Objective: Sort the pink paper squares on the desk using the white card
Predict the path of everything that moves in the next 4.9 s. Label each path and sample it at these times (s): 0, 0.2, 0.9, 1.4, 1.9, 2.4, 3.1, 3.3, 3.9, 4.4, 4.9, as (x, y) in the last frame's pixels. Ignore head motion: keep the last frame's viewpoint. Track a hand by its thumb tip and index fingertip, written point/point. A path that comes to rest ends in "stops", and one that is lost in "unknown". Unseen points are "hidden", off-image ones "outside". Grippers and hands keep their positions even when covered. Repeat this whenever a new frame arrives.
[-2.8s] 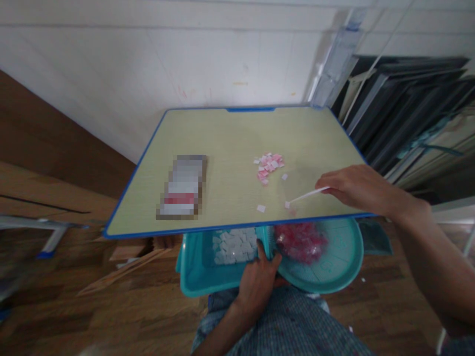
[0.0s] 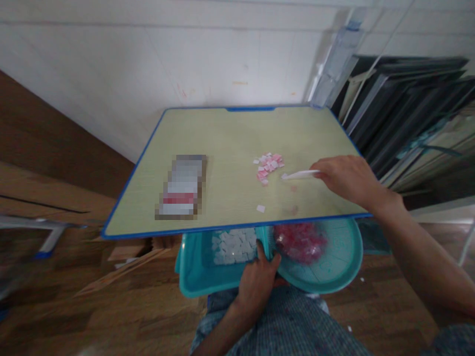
white card: (304, 174) (304, 175) (303, 177) (330, 180) (298, 185) (302, 204) (306, 215) (308, 219) (341, 173) (292, 185) (261, 198)
white paper square: (299, 176) (297, 175) (297, 175) (297, 175) (297, 175) (297, 175) (297, 175) (297, 175) (297, 175) (274, 201) (249, 220)
white paper square: (284, 176) (284, 176) (282, 175) (282, 175) (282, 175) (282, 175) (282, 175) (282, 175) (282, 175) (259, 199) (229, 221)
white paper square: (260, 209) (260, 209) (260, 209) (260, 209) (260, 209) (260, 209) (260, 209) (260, 209) (260, 209) (260, 209) (240, 222)

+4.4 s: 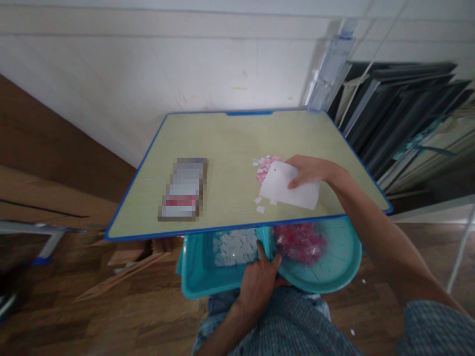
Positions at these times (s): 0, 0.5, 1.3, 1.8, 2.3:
white card: (290, 186) (260, 199) (239, 208) (240, 209) (229, 216)
white paper square: (273, 202) (249, 221) hidden hidden hidden
white paper square: (258, 200) (230, 222) (210, 231) stops
white paper square: (260, 209) (240, 222) hidden hidden hidden
right hand: (291, 186)/(284, 180) (261, 200)/(251, 188) (241, 200)/(233, 197) (241, 201)/(234, 195) (239, 212)/(231, 210)

